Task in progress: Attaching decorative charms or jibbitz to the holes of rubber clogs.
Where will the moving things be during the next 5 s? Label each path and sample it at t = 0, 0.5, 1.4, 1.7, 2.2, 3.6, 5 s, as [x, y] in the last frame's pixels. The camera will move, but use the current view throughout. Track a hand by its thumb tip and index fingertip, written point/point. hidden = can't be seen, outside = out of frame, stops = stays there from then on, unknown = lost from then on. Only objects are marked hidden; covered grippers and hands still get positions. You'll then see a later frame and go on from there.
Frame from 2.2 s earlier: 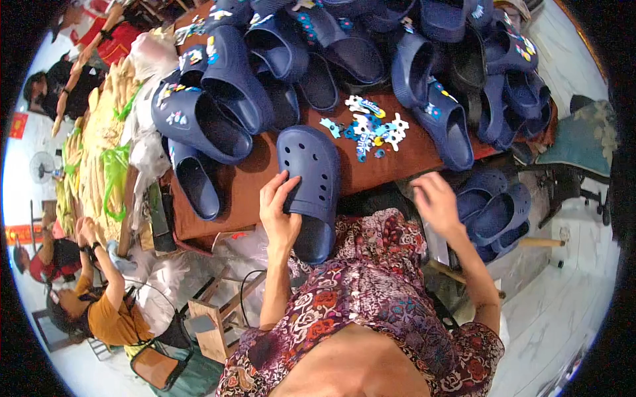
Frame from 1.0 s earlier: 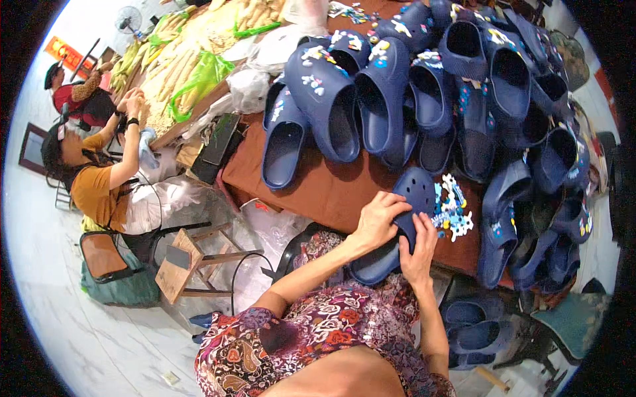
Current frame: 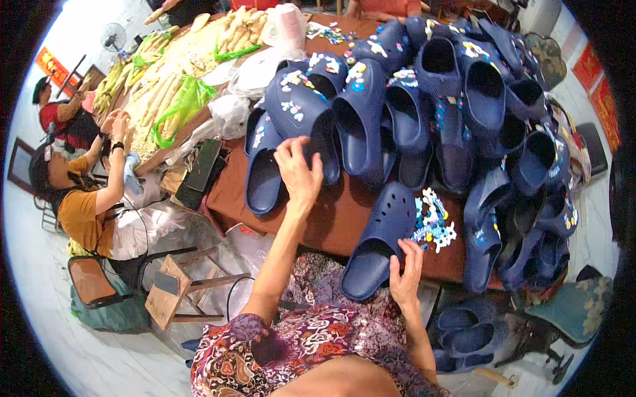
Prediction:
plain navy rubber clog: [381, 240] [391, 236] [388, 242] [385, 240] [384, 240] [494, 351] [437, 359]
navy clog with flower charms: [304, 121] [301, 127] [304, 194] [304, 223] [303, 220] [308, 211] [312, 212]
white cartoon figure charm: [292, 79] [292, 79] [316, 138] [315, 175] [319, 178] [315, 165] [319, 168]
small white bunny charm: [291, 108] [291, 108] [292, 165] [293, 197] [293, 197] hidden hidden
left hand: [315, 155]/[303, 138] [300, 156]/[295, 139] [273, 222]/[274, 206] [277, 246]/[279, 237] [275, 236]/[276, 234] [327, 215]/[318, 197] [330, 215]/[325, 205]
right hand: [394, 257]/[401, 242] [391, 256]/[398, 240] [402, 259]/[400, 248] [401, 254]/[399, 242] [394, 252]/[394, 242] [506, 359]/[517, 348] [439, 372]/[460, 366]

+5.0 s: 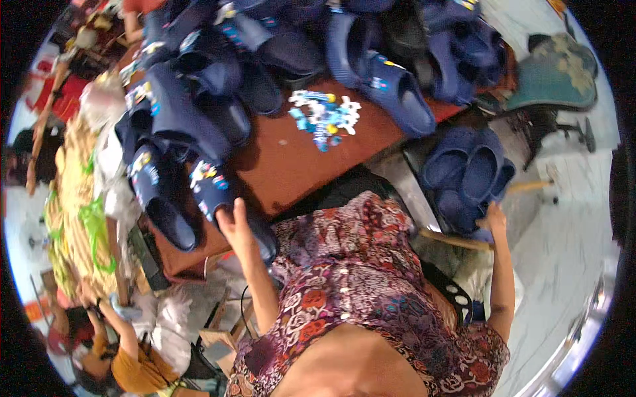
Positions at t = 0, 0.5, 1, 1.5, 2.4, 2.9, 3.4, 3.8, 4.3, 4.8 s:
plain navy rubber clog: [465, 215] [460, 216] [478, 226] [478, 226] hidden hidden hidden hidden hidden hidden
navy clog with flower charms: [229, 208] [226, 208] [234, 217] [278, 203] [300, 188] [303, 184] [303, 186] [299, 185] [304, 187] [301, 183]
white cartoon figure charm: [201, 173] [198, 175] [205, 182] [257, 162] [278, 142] [283, 140] [286, 131] [288, 124] [291, 116] [287, 113]
small white bunny charm: hidden hidden [211, 217] [257, 197] hidden hidden hidden [284, 179] stops
left hand: [235, 200]/[229, 195] [218, 204]/[226, 197] [220, 218]/[226, 206] [280, 197]/[297, 187] [293, 145]/[271, 128] [293, 140]/[285, 131] [285, 139]/[281, 130] [265, 128]/[266, 128] [277, 113]/[278, 111] [277, 151]/[261, 138]
right hand: [478, 223]/[493, 203] [465, 201]/[476, 199] [334, 172]/[333, 166] [286, 169]/[284, 156] [304, 146]/[301, 139] [297, 135]/[301, 121] [292, 141]/[294, 131] [292, 138]/[294, 129] [288, 146]/[301, 125] [299, 128]/[300, 123]

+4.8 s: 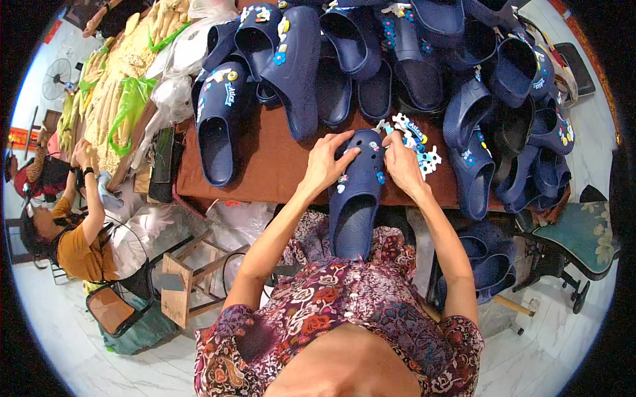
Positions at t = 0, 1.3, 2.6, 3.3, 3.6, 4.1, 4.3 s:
left hand: [358, 152]/[350, 132] [331, 149]/[336, 144] [372, 139]/[366, 128] [347, 174]/[335, 166] [340, 173]/[339, 166] [352, 182]/[332, 178] [345, 178]/[333, 176]
right hand: [386, 146]/[389, 142] [410, 133]/[415, 137] [414, 146]/[420, 146] [374, 166]/[380, 160] [375, 166]/[381, 161] [360, 170]/[359, 159] [351, 175]/[343, 165]

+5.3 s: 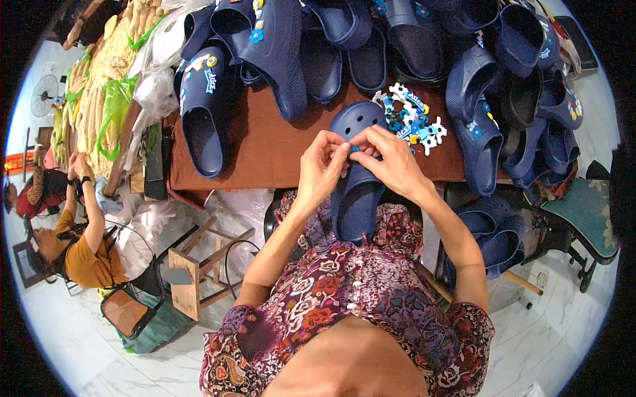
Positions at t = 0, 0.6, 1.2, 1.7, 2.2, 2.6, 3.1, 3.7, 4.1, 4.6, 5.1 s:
small white bunny charm: hidden [341, 150] [342, 149] [343, 149] [343, 148] [340, 145] [342, 142] [371, 152] [419, 109] hidden hidden
left hand: [346, 144]/[343, 144] [347, 172]/[326, 172] [337, 167]/[332, 167] [351, 149]/[349, 159] [347, 155]/[336, 139] [343, 149]/[337, 135] [340, 148]/[340, 136] [360, 153]/[361, 151] [362, 163]/[358, 143] [333, 170]/[325, 147] [214, 100]/[216, 101]
right hand: [354, 157]/[359, 145] [388, 140]/[392, 134] [369, 165]/[370, 161] [360, 166]/[363, 155] [408, 122]/[411, 118] [363, 178]/[365, 162] [369, 179]/[364, 163] [370, 164]/[371, 142] [416, 114]/[420, 108] [375, 186]/[379, 164] [373, 185]/[367, 178]

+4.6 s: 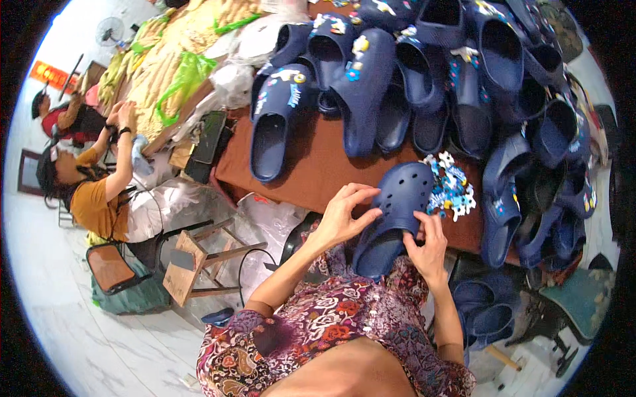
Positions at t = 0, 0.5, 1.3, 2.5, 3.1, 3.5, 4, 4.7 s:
navy clog with flower charms: [394, 218] [400, 211] [321, 179] [312, 177] stops
navy clog with Alice charm: [278, 121] [282, 115] [281, 158] [386, 213] [393, 217] stops
white cartoon figure charm: [287, 74] [286, 75] [281, 102] [405, 172] [409, 173] stops
round yellow charm: [299, 78] [301, 78] [296, 109] [417, 181] [422, 180] [421, 179] [421, 181] [447, 178]
blue Alice lettering charm: [294, 95] [296, 96] [282, 146] [410, 202] [418, 202] stops
left hand: [376, 211]/[375, 189] [288, 113]/[286, 114] [243, 171]/[254, 160] [387, 247]/[393, 226] [389, 213]/[383, 206] [405, 181]/[403, 158] [407, 181]/[404, 169] [407, 179]/[405, 168]
right hand: [405, 234]/[414, 217] [406, 232]/[405, 224] [338, 175]/[341, 167] [408, 218]/[413, 206] [419, 200]/[423, 200] [416, 184]/[424, 175] [410, 183]/[422, 176] [439, 180]/[447, 178]

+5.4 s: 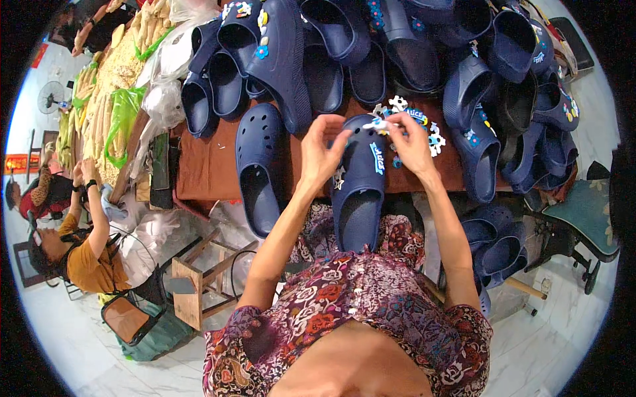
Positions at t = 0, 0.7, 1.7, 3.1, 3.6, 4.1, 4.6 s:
blue Alice lettering charm: [378, 159] [377, 155] [413, 130] hidden hidden hidden hidden
left hand: [349, 132]/[343, 122] [350, 163]/[339, 151] [346, 159]/[325, 165] [365, 148]/[358, 154] [349, 181]/[329, 184] [349, 176]/[329, 174] [348, 169]/[333, 165]
right hand: [388, 125]/[387, 122] [370, 159]/[389, 161] [416, 133]/[423, 138] [377, 155]/[377, 141] [384, 143]/[385, 134] [343, 152]/[346, 138] [344, 144]/[348, 133]

